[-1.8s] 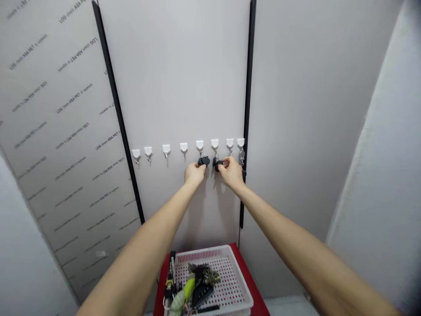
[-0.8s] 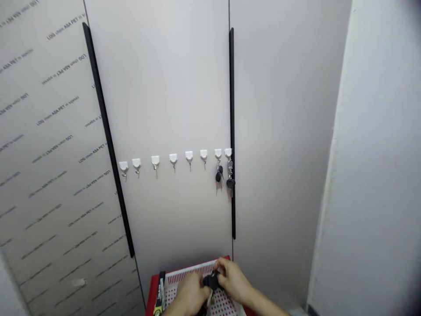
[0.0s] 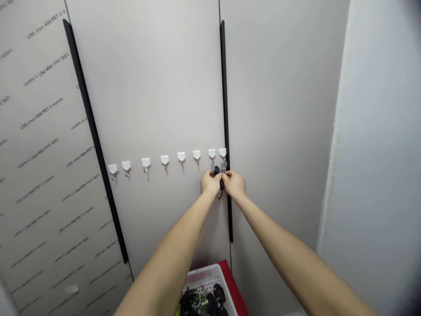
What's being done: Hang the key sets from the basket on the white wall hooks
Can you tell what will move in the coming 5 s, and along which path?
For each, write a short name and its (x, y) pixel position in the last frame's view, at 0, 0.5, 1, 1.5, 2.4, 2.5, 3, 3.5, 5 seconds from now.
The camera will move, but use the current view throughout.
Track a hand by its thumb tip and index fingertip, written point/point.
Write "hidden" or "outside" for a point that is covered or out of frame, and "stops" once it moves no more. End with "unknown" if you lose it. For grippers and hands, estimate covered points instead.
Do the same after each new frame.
lanyard keychain with lime tag and green charm: outside outside outside outside outside outside outside outside (169, 297)
black keys with metal clip: (223, 180) (221, 172) (227, 179) (226, 194) hidden hidden hidden hidden hidden
black-headed keys on a ring: (216, 170) (215, 158) (217, 162) (221, 173) hidden hidden hidden hidden hidden
left hand: (220, 175)/(216, 175) (212, 150)/(215, 153) (215, 151)/(217, 154) (220, 165)/(225, 167) (178, 278)/(181, 282) (166, 245)/(169, 256) (146, 216)/(148, 248) (148, 220)/(151, 251) (156, 291)/(159, 290)
right hand: (222, 174)/(222, 175) (220, 158)/(220, 165) (228, 167)/(229, 175) (226, 180)/(227, 187) (184, 266)/(192, 279) (179, 234)/(184, 253) (172, 212)/(172, 241) (173, 217)/(173, 246) (153, 269)/(156, 263)

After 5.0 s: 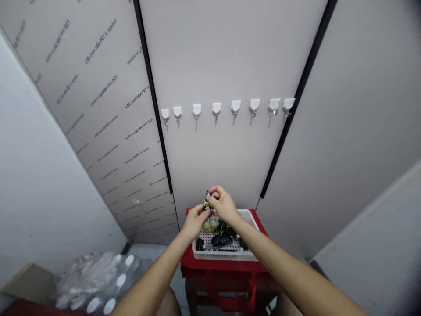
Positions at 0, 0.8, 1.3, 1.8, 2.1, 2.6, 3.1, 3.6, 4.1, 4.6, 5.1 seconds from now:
lanyard keychain with lime tag and green charm: (210, 219) (198, 194) (171, 176) (179, 170) (174, 165) stops
black keys with metal clip: hidden hidden hidden hidden hidden hidden hidden hidden hidden (236, 220) (221, 198)
left hand: (212, 210)/(212, 211) (197, 167)/(200, 171) (159, 147)/(167, 150) (166, 143)/(171, 148) (168, 148)/(169, 154) (170, 174)/(171, 170) (210, 235)/(214, 230) (224, 246)/(222, 237) (225, 245)/(225, 237) (226, 248)/(224, 239) (216, 200)/(218, 192)
right hand: (208, 196)/(209, 194) (195, 148)/(199, 146) (165, 126)/(166, 126) (166, 129)/(162, 126) (182, 158)/(178, 154) (219, 237)/(212, 230) (227, 217)/(224, 219) (237, 218)/(236, 220) (240, 223)/(234, 221) (241, 217)/(240, 217) (225, 192)/(225, 194)

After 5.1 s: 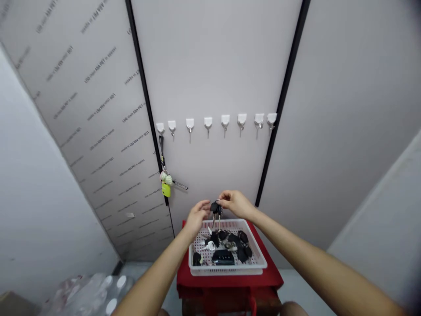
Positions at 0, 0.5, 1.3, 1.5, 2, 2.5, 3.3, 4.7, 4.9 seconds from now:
black keys with metal clip: (215, 209) (190, 187) (179, 189) (181, 178) (176, 154) stops
black-headed keys on a ring: hidden hidden hidden hidden hidden hidden (214, 237) (200, 207) (198, 184)
left hand: (210, 211)/(212, 202) (185, 186)/(183, 182) (175, 181)/(175, 182) (177, 179)/(176, 176) (174, 162)/(172, 152) (176, 170)/(175, 159) (212, 247)/(215, 236) (190, 203)/(191, 201) (184, 183)/(186, 182)
right hand: (219, 203)/(219, 205) (188, 184)/(188, 184) (180, 187)/(176, 184) (176, 163)/(175, 165) (171, 138)/(171, 141) (186, 169)/(185, 167) (224, 235)/(220, 230) (206, 203)/(206, 204) (197, 174)/(198, 175)

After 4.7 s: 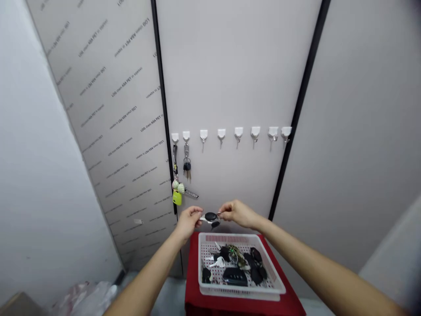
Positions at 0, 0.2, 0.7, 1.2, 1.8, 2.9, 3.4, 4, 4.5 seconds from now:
black-headed keys on a ring: (211, 219) (211, 194) (198, 148) (204, 155) stops
bunch of brass keys with black fob: (236, 256) (236, 256) (236, 256) (236, 256) (232, 250) (229, 205) (221, 155) (221, 160) (221, 160)
left hand: (202, 213)/(203, 212) (197, 193)/(198, 192) (198, 153)/(200, 150) (204, 178)/(201, 172) (222, 258)/(225, 250) (228, 207)/(227, 202) (221, 156)/(219, 156) (217, 189)/(215, 181) (216, 260)/(219, 252)
right hand: (219, 215)/(218, 215) (211, 184)/(212, 185) (204, 138)/(205, 140) (212, 153)/(211, 152) (237, 254)/(236, 257) (227, 188)/(229, 190) (225, 140)/(225, 141) (233, 167)/(230, 165) (227, 259)/(222, 255)

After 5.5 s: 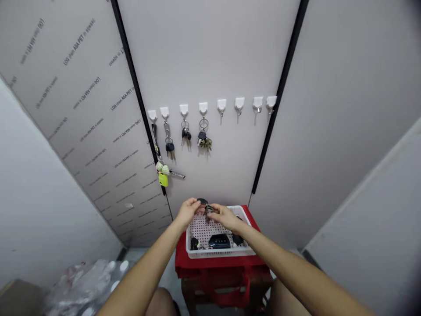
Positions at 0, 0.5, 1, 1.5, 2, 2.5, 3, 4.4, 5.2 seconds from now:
small bunch of black and silver keys: (205, 206) (206, 201) (216, 178) (222, 120) (220, 128) stops
black keys with oval fob: (239, 222) (239, 222) (239, 222) (239, 222) (239, 222) (235, 223) (235, 222) (236, 131) (237, 128)
left hand: (201, 203)/(200, 205) (203, 196)/(203, 197) (206, 182)/(207, 178) (222, 134)/(215, 124) (217, 146)/(210, 134) (215, 226)/(216, 222) (222, 231)/(224, 224) (238, 136)/(234, 132) (225, 221)/(227, 218)
right hand: (207, 215)/(205, 211) (210, 199)/(208, 202) (218, 172)/(220, 173) (225, 113)/(227, 115) (226, 120)/(224, 120) (241, 221)/(234, 220) (236, 216)/(233, 218) (247, 118)/(245, 114) (243, 229)/(242, 232)

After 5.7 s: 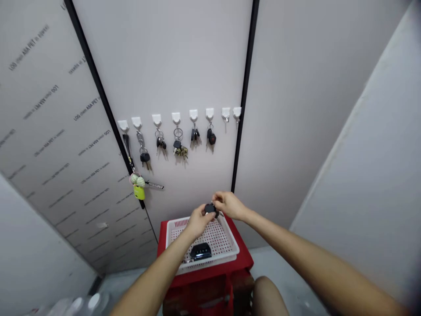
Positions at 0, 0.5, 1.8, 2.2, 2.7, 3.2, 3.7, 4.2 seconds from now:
keys with large black heads: (210, 210) (223, 145) (226, 135) stops
black car remote with strap: (201, 251) (201, 251) (198, 251) (197, 245) (201, 220) (195, 228) (226, 177) (240, 149)
left hand: (214, 214)/(216, 207) (216, 147)/(218, 142) (189, 254)/(194, 243) (185, 252)/(189, 252) (197, 226)/(192, 226) (195, 211)/(192, 208) (230, 188)/(229, 192) (241, 155)/(242, 153)
right hand: (216, 203)/(213, 205) (229, 134)/(226, 135) (205, 256)/(199, 242) (203, 248)/(202, 243) (204, 216)/(207, 215) (201, 231)/(192, 227) (225, 161)/(227, 164) (240, 124)/(239, 130)

